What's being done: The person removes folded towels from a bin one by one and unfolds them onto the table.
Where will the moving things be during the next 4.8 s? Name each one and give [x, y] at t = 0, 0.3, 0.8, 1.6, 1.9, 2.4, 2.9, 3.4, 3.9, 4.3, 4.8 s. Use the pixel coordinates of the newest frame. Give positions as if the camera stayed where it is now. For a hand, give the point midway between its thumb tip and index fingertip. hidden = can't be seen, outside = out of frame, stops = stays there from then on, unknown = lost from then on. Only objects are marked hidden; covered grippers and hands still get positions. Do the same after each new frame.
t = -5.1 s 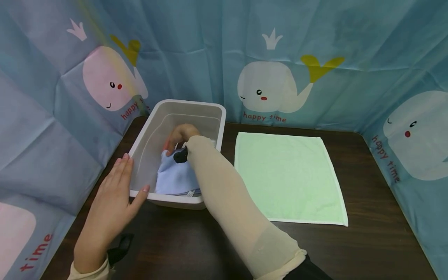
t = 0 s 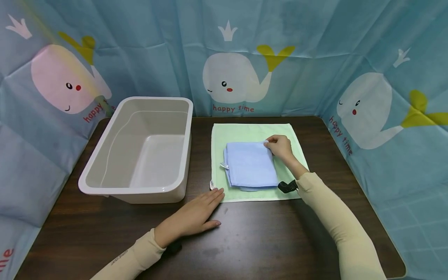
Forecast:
right hand: [262, 142] [264, 141] [264, 143] [231, 168] [230, 176] stops

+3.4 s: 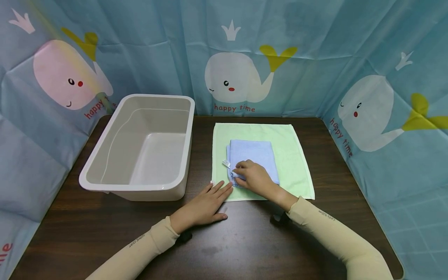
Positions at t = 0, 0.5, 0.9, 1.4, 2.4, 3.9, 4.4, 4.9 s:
light blue towel: [253, 159] [253, 159] [252, 160] [252, 160] [250, 164] [274, 163] stops
right hand: [230, 176] [228, 176] [228, 176] [228, 176] [238, 161] [322, 161] [323, 178] [322, 182]

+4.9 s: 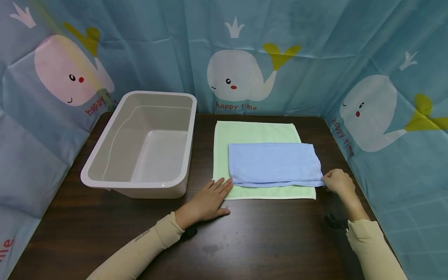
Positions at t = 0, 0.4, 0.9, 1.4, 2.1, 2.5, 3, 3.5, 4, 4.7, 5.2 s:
right hand: [323, 182] [327, 183] [327, 184] [323, 172] [276, 169] [248, 178] [237, 183] [236, 173] [238, 167] [240, 157] [243, 144]

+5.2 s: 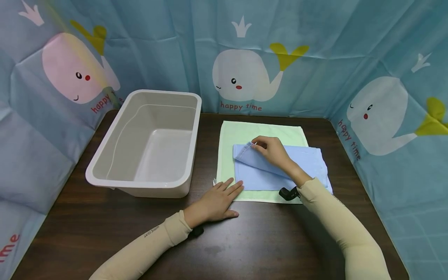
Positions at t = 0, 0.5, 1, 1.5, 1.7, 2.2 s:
right hand: [247, 145] [248, 127] [243, 119] stops

